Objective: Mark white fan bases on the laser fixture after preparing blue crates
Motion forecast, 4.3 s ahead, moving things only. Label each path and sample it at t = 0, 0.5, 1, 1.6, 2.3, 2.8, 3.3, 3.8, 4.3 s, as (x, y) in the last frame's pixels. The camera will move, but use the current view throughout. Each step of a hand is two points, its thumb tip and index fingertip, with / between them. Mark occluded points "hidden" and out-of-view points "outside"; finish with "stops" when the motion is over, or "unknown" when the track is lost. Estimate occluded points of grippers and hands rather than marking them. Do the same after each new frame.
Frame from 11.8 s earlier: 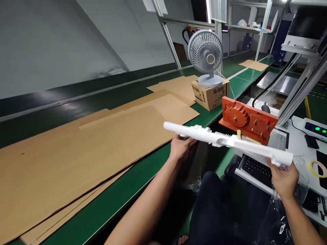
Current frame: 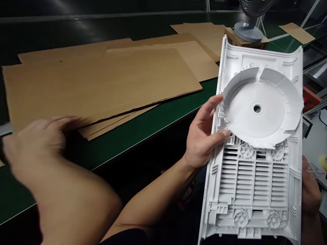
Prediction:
white plastic fan base: (255, 140) (260, 139) (260, 155) (258, 156) (258, 161) (257, 158) (257, 154) (258, 150) (258, 153)
clear plastic bag: hidden (311, 180) (321, 179) (321, 178) (322, 176) (319, 181) (320, 180) (316, 185) (317, 183)
left hand: (232, 133)/(222, 95) (243, 151)/(228, 106) (246, 145)/(249, 136) (244, 156)/(253, 145) (245, 158)/(254, 149) (240, 156)/(257, 147) (252, 175)/(264, 144) (253, 177)/(266, 151) (249, 176)/(257, 140)

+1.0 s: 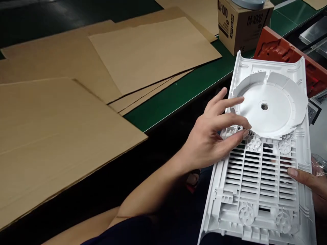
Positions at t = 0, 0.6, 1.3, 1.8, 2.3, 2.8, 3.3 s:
clear plastic bag: (319, 167) (319, 167) (321, 165) (318, 169) (318, 168) (314, 173) (315, 171)
left hand: (249, 137)/(252, 130) (247, 149)/(255, 138) (248, 150)/(257, 141) (243, 148)/(259, 139) (255, 164)/(266, 136) (255, 166)/(268, 141) (252, 166)/(259, 132)
right hand: (289, 164)/(291, 140) (288, 166)/(287, 140) (288, 166)/(284, 144) (287, 166)/(282, 144) (285, 165)/(284, 143) (279, 166)/(283, 143) (281, 166)/(285, 145)

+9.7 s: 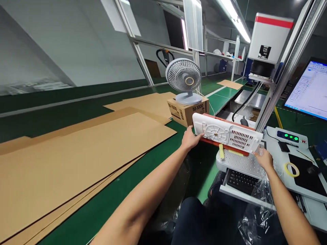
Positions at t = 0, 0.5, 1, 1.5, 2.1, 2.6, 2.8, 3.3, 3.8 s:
clear plastic bag: (258, 211) outside outside (278, 234) (273, 233) (254, 233) (243, 231) (208, 225) (225, 217)
left hand: (204, 134)/(194, 127) (201, 203)/(200, 199) (200, 223)/(200, 216) (202, 221)/(201, 215) (203, 226)/(203, 218) unknown
right hand: (254, 152)/(258, 151) (274, 193)/(272, 197) (272, 197)/(271, 195) (274, 198)/(273, 190) (263, 197)/(264, 196) (228, 199)/(225, 197) (255, 185)/(253, 182) (236, 214)/(237, 195) (233, 207)/(236, 189)

